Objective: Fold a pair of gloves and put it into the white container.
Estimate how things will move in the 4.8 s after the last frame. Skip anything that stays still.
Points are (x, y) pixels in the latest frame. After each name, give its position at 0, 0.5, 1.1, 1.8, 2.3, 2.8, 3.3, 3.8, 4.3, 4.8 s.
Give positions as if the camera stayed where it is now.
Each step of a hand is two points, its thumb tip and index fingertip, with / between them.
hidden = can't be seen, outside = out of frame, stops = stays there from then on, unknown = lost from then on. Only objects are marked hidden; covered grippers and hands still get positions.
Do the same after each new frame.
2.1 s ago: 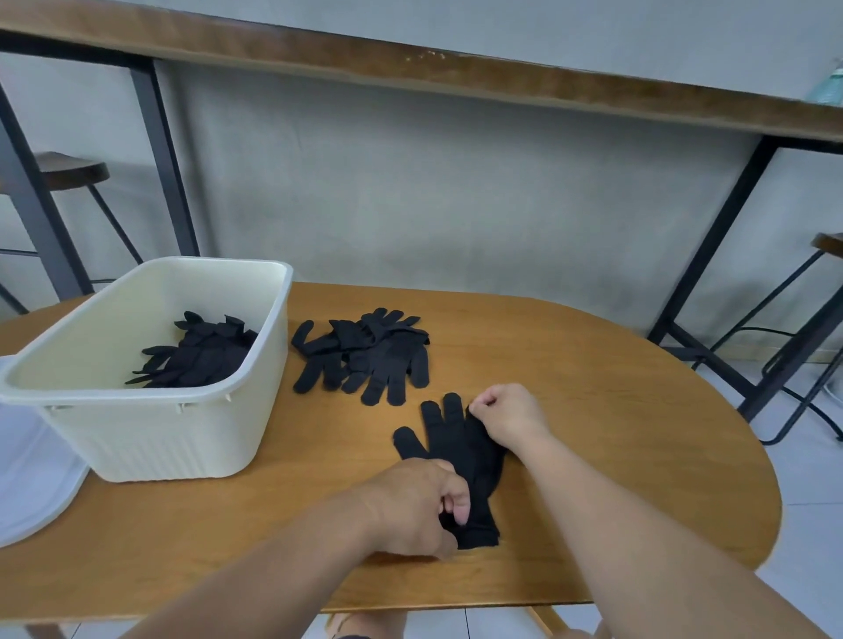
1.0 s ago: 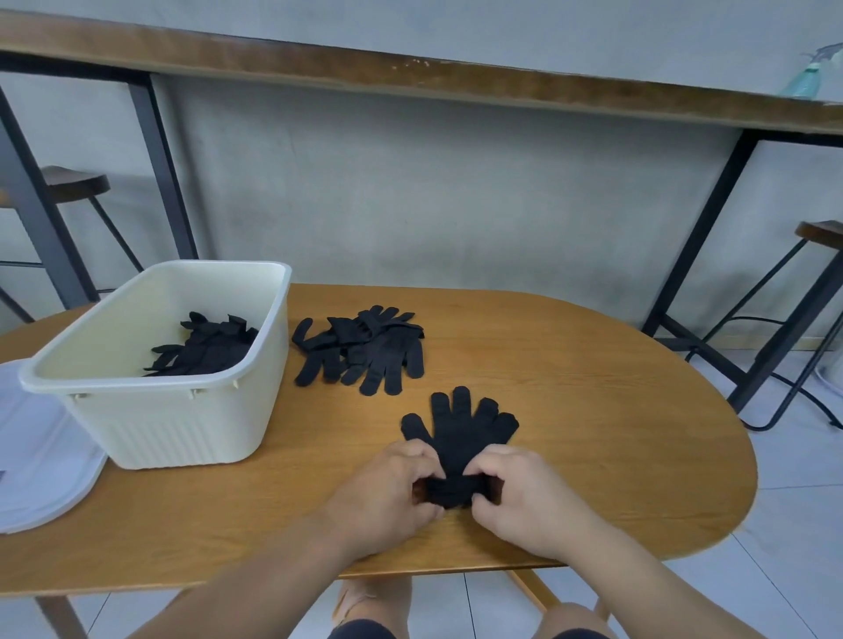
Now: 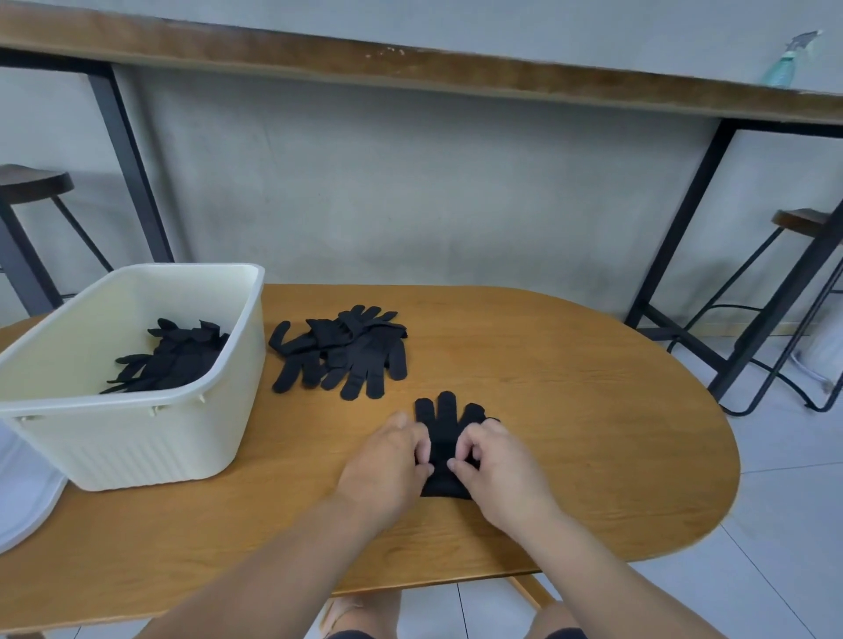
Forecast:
pair of black gloves: (445, 451) (449, 452) (438, 457) (434, 440) (433, 437) (382, 362) (128, 324) (159, 403) (160, 402) (149, 384)
left hand: (429, 454)/(423, 457) (436, 469)/(444, 460) (430, 438)/(437, 439) (425, 410)/(420, 395) (431, 439)/(434, 416) (370, 356)/(369, 348) (126, 333)/(152, 322) (159, 403)/(139, 412) (152, 400)/(139, 406) (120, 386)/(102, 392)
right hand: (450, 450)/(459, 458) (455, 477)/(443, 464) (450, 446)/(438, 446) (445, 415)/(448, 414) (441, 446)/(426, 414) (388, 366)/(394, 375) (153, 332)/(173, 330) (165, 419)/(186, 400) (180, 400)/(198, 395) (172, 329)/(183, 344)

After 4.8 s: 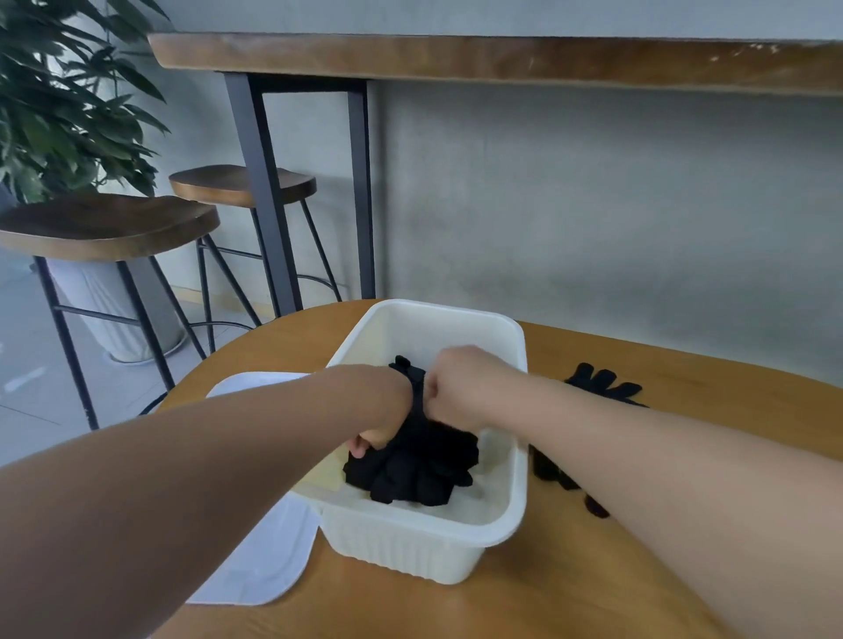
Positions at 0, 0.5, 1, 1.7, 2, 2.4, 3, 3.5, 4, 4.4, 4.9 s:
black knit glove: (599, 385) (599, 385) (599, 385) (599, 385) (619, 412) (636, 402) (821, 469) outside outside outside outside
black knit glove: (560, 469) (560, 469) (560, 469) (659, 485) (640, 480) stops
left hand: (372, 436)/(364, 450) (640, 351)/(631, 361) (633, 465)/(633, 466) (618, 425)/(633, 392) (612, 412)/(622, 400) (605, 401)/(639, 401) outside outside outside outside (783, 558)/(787, 579)
right hand: (434, 395)/(441, 413) (673, 362)/(662, 377) (709, 484)/(651, 433) (693, 494)/(667, 491) (640, 439)/(636, 404) (682, 393)/(677, 411) outside outside outside outside outside

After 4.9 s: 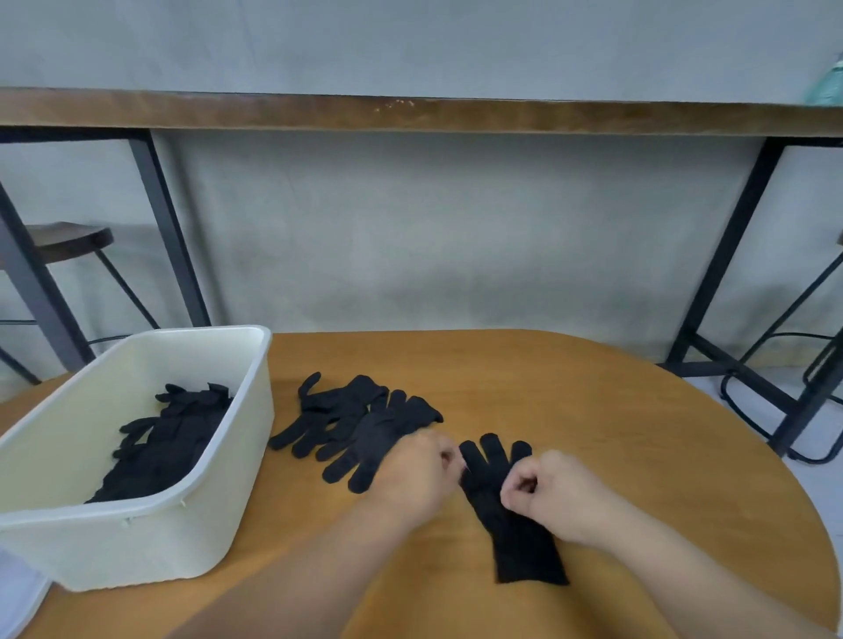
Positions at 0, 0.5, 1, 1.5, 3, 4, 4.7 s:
black knit glove: (379, 435) (403, 438) (401, 415) (486, 381) (513, 491) (521, 505) (519, 506)
left hand: (455, 454)/(461, 468) (398, 399)/(401, 396) (419, 370)/(425, 362) (491, 321)/(492, 329) (512, 549)/(522, 526) (533, 575)/(528, 556) (522, 539)/(514, 554)
right hand: (511, 496)/(506, 514) (427, 401)/(436, 411) (428, 375)/(431, 370) (507, 337)/(507, 337) (539, 541)/(531, 531) (560, 494)/(546, 495) (501, 428)/(484, 431)

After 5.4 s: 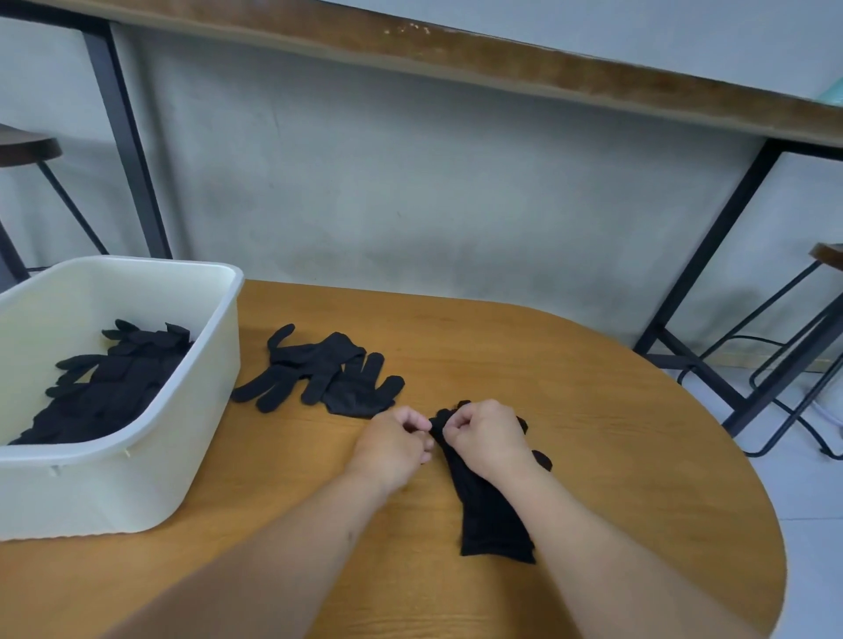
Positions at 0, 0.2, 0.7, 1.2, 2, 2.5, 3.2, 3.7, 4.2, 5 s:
black knit glove: (491, 501) (491, 501) (491, 501) (491, 501) (491, 501) (491, 501) (491, 501) (491, 501) (491, 501) (474, 473)
black knit glove: (487, 493) (484, 493) (488, 477) (490, 479) (487, 472) (478, 457) (479, 457) (482, 461) (466, 461) (463, 455)
left hand: (418, 432)/(433, 430) (420, 434)/(438, 429) (476, 441)/(473, 430) (492, 475)/(483, 445) (507, 546)/(499, 495) (508, 523)/(489, 522) (498, 536)/(497, 517) (486, 528)/(477, 530) (449, 524)/(454, 510) (449, 523)/(457, 500)
right hand: (449, 427)/(445, 436) (451, 418)/(445, 431) (507, 397)/(493, 399) (468, 393)/(468, 392) (454, 394)/(454, 396) (515, 380)/(503, 381) (504, 391)/(488, 385) (471, 400)/(465, 407) (495, 391)/(484, 398) (458, 509)/(461, 517)

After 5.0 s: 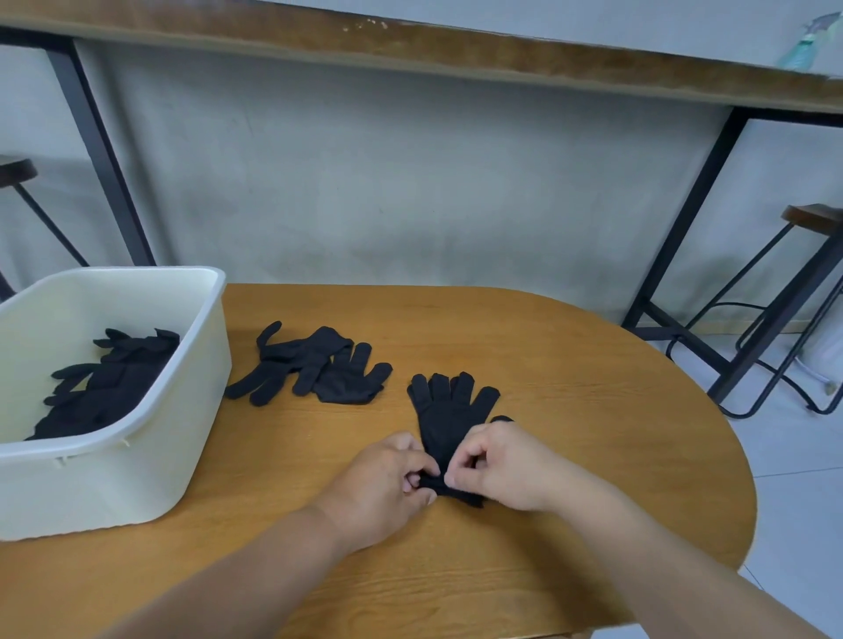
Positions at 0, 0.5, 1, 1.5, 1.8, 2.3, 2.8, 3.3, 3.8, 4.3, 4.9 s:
black knit glove: (449, 433) (445, 433) (442, 431) (437, 430) (440, 434) (435, 432) (448, 447) (453, 462) (457, 474) (460, 460) (458, 469)
black knit glove: (448, 427) (454, 434) (452, 435) (449, 434) (452, 438) (449, 436) (447, 430) (449, 436) (455, 451) stops
left hand: (439, 490)/(446, 469) (437, 491)/(437, 486) (435, 491)/(432, 488) (436, 489)/(432, 487) (436, 489)/(432, 488) (436, 488)/(430, 486) (437, 489)/(437, 482) (434, 479)/(446, 475) (442, 453)/(443, 469) (440, 449)/(436, 445) (448, 468)/(458, 458)
right hand: (446, 476)/(450, 484) (468, 370)/(463, 377) (467, 370)/(463, 381) (459, 360)/(458, 365) (433, 372)/(431, 368) (428, 371)/(421, 376) (452, 492)/(452, 473) (466, 493)/(457, 480) (463, 464)/(459, 475) (465, 453)/(484, 455) (471, 477)/(453, 460)

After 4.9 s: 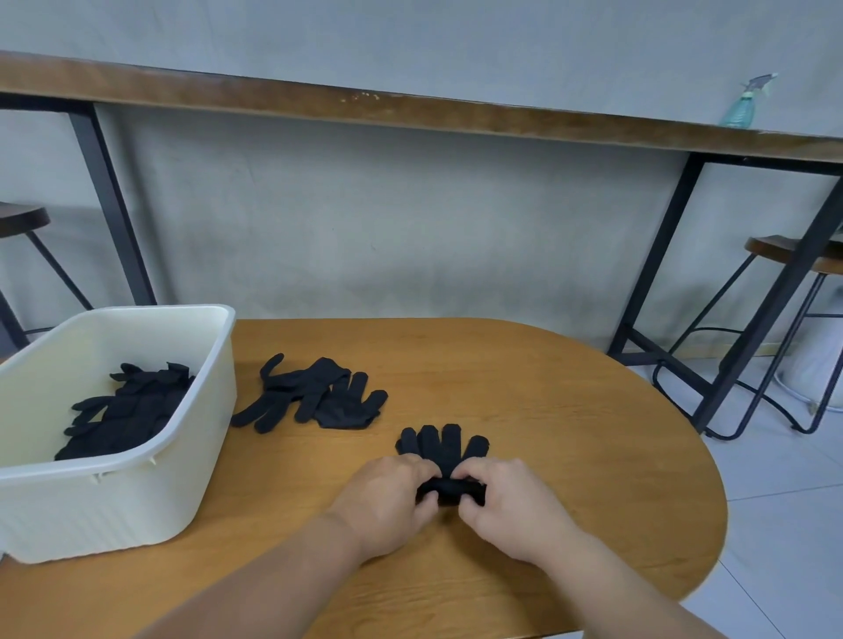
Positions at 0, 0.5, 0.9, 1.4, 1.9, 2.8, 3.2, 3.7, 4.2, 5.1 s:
black knit glove: (447, 472) (448, 475) (447, 477) (442, 468) (439, 464) (107, 379) (109, 480) (123, 494) (129, 448) (72, 482)
black knit glove: (447, 469) (448, 473) (447, 475) (442, 466) (439, 462) (108, 374) (109, 477) (123, 491) (129, 444) (75, 476)
left hand: (440, 484)/(449, 476) (432, 464)/(433, 459) (444, 492)/(446, 459) (428, 444)/(424, 435) (440, 461)/(440, 436) (74, 355)/(98, 352) (79, 475)/(88, 466) unknown
right hand: (462, 491)/(445, 477) (456, 469)/(461, 473) (454, 495)/(448, 461) (450, 450)/(454, 445) (448, 454)/(444, 447) (113, 355)/(138, 363) (97, 479)/(121, 460) (116, 491)/(155, 476) (110, 403)/(139, 404) (343, 412)/(344, 402)

